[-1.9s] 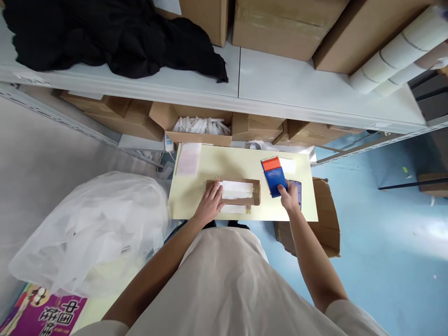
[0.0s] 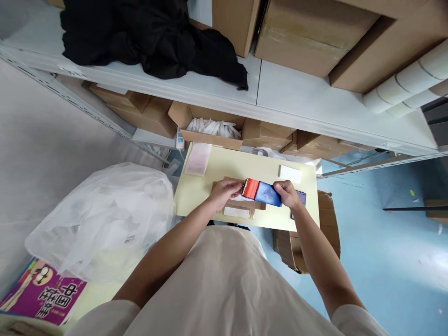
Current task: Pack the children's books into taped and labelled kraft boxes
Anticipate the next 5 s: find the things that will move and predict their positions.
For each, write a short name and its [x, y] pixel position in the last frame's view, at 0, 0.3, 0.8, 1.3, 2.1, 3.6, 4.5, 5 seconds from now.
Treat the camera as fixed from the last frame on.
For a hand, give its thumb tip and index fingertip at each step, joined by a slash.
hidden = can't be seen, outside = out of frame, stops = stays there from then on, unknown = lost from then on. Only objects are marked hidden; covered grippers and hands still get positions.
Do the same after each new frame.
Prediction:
small kraft box with white labels: [237, 199] [237, 199] [237, 199] [237, 199] [258, 194] [262, 194] [256, 205] [251, 203]
blue and orange tape dispenser: [262, 192] [258, 188] [265, 194] [263, 195] [288, 202] [277, 202] [280, 200] [280, 203]
left hand: [241, 182]/[244, 185] [237, 181]/[236, 184] [217, 186]/[215, 189] [220, 186]/[216, 176] [235, 206]/[240, 179] [261, 212]/[263, 201] [225, 198]/[217, 179] [227, 198]/[224, 186]
right hand: [275, 184]/[284, 194] [269, 180]/[280, 191] [270, 186]/[281, 197] [268, 188]/[279, 199] [291, 195]/[300, 205] [272, 194]/[275, 197] [275, 206]/[276, 207] [258, 207]/[262, 193]

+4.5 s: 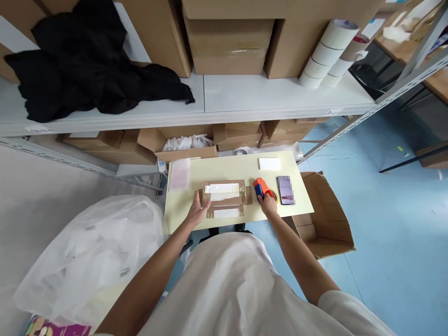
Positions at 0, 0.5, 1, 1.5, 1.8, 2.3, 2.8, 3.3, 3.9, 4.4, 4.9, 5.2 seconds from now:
small kraft box with white labels: [225, 197] [224, 194] [225, 192] [225, 190] [225, 192] [224, 189] [228, 193] [227, 187] stops
pale pink wrapped book packet: [180, 174] [180, 174] [180, 174] [180, 174] [180, 174] [180, 174] [180, 174] [180, 174] [179, 173] [173, 172] [228, 183] [228, 185]
left hand: [209, 203]/[197, 188] [210, 202]/[207, 192] [209, 187]/[211, 190] [203, 208]/[205, 206] [197, 187]/[196, 185] [202, 190]/[208, 191] [213, 197]/[211, 182] [216, 204]/[206, 182] [182, 182]/[171, 180] [166, 188]/[164, 183] [213, 187]/[217, 184] [215, 187]/[215, 177]
right hand: [261, 196]/[263, 198] [242, 201]/[243, 188] [242, 186]/[241, 185] [252, 201]/[248, 199] [253, 183]/[254, 176] [247, 195]/[238, 191] [244, 206]/[237, 188] [239, 203]/[248, 174] [240, 202]/[248, 176] [238, 202]/[247, 175] [240, 201]/[247, 179] [240, 200]/[248, 179]

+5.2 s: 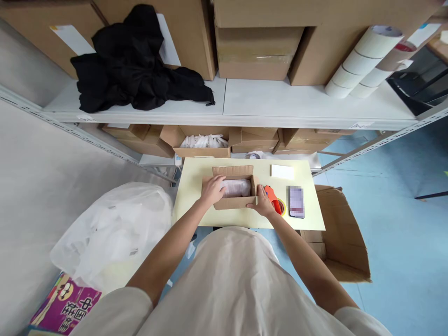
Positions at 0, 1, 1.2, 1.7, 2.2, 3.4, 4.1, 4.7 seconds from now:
small kraft box with white labels: [234, 189] [230, 183] [231, 183] [230, 186] [233, 187] [227, 195] stops
blue and orange tape dispenser: [274, 200] [274, 200] [274, 200] [274, 200] [271, 199] [242, 186] [247, 186] [244, 190]
pale pink wrapped book packet: [236, 188] [222, 182] [222, 182] hidden hidden hidden hidden hidden
left hand: [224, 188]/[225, 178] [211, 198]/[217, 193] [211, 192]/[208, 183] [212, 191]/[212, 181] [225, 197]/[227, 179] [226, 178]/[228, 181] [198, 185]/[196, 185] [209, 186]/[206, 183]
right hand: [247, 205]/[258, 185] [252, 200]/[247, 193] [249, 189]/[253, 173] [246, 192]/[244, 180] [263, 207]/[270, 200] [247, 179]/[257, 188] [249, 179]/[262, 188] [244, 183]/[255, 191]

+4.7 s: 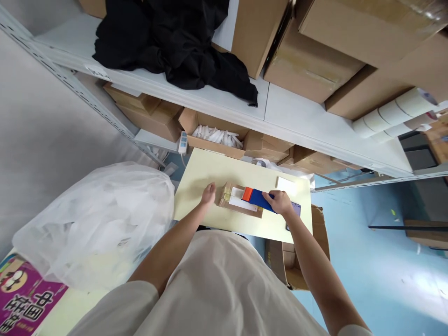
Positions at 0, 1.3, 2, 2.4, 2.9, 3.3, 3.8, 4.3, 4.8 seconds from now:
blue and orange tape dispenser: [260, 199] [279, 207] [273, 206] [275, 208] [279, 214] [283, 207] stops
left hand: [220, 186]/[215, 181] [259, 220]/[263, 196] [248, 217]/[258, 204] [249, 216]/[261, 203] [249, 217]/[256, 207] [245, 202]/[247, 184] [224, 197]/[222, 188] [221, 210]/[218, 190] [227, 192]/[224, 186]
right hand: [263, 192]/[271, 203] [276, 203]/[279, 213] [265, 200]/[267, 202] [262, 204]/[266, 202] [272, 209]/[274, 213] [280, 215]/[281, 213] [270, 216]/[280, 205] [247, 214]/[254, 198] unknown

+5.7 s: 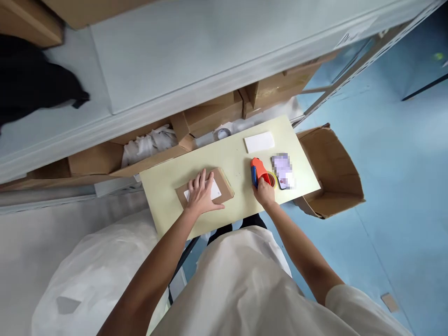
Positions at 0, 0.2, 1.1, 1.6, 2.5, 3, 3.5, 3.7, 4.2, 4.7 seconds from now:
small kraft box with white labels: [205, 191] [210, 189] [214, 185] [214, 185] [208, 192] [203, 199] [200, 197] [202, 199] [212, 186] [212, 187]
blue and orange tape dispenser: [260, 174] [254, 175] [256, 184] [257, 183] [255, 208] [246, 210] [241, 210] [239, 210] [235, 174] [235, 175]
left hand: [223, 208]/[213, 174] [227, 201]/[213, 172] [248, 170]/[246, 172] [241, 161]/[244, 171] [229, 179]/[224, 177] [230, 186]/[225, 179] [220, 178]/[218, 170] [216, 199]/[224, 183] [215, 176]/[214, 159] [221, 186]/[218, 159]
right hand: [253, 186]/[257, 184] [257, 188]/[258, 187] [268, 194]/[265, 192] [267, 193]/[263, 190] [258, 205]/[252, 214] [249, 208]/[242, 214] [246, 208]/[238, 215] [244, 208]/[237, 215] [242, 165]/[237, 169] [240, 183]/[237, 166]

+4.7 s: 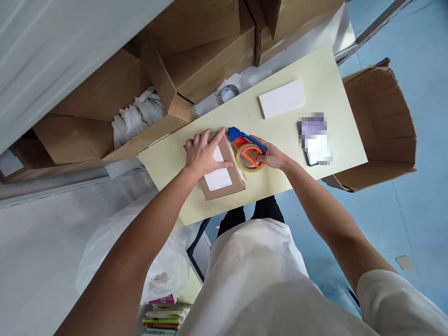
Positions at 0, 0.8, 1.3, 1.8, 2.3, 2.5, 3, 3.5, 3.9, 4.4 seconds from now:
small kraft box with white labels: [218, 168] [216, 160] [216, 155] [216, 155] [218, 159] [219, 159] [214, 160] [206, 165] [207, 170] [204, 172]
blue and orange tape dispenser: [248, 150] [261, 177] [259, 148] [257, 179] [245, 144] [255, 154] [261, 169] [249, 152] [269, 167] [272, 171]
left hand: [231, 165]/[223, 130] [216, 151]/[191, 124] [221, 159]/[211, 127] [219, 159]/[201, 131] [225, 173]/[215, 126] [225, 173]/[215, 127] [220, 167]/[189, 138] [238, 167]/[223, 133] [239, 180]/[230, 144] [239, 179]/[228, 144]
right hand: [254, 159]/[249, 136] [267, 189]/[265, 164] [265, 159]/[260, 134] [261, 193]/[263, 168] [253, 153]/[244, 131] [262, 167]/[254, 143] [265, 182]/[264, 157] [260, 164]/[251, 141] [280, 164]/[258, 157] [279, 168]/[258, 170]

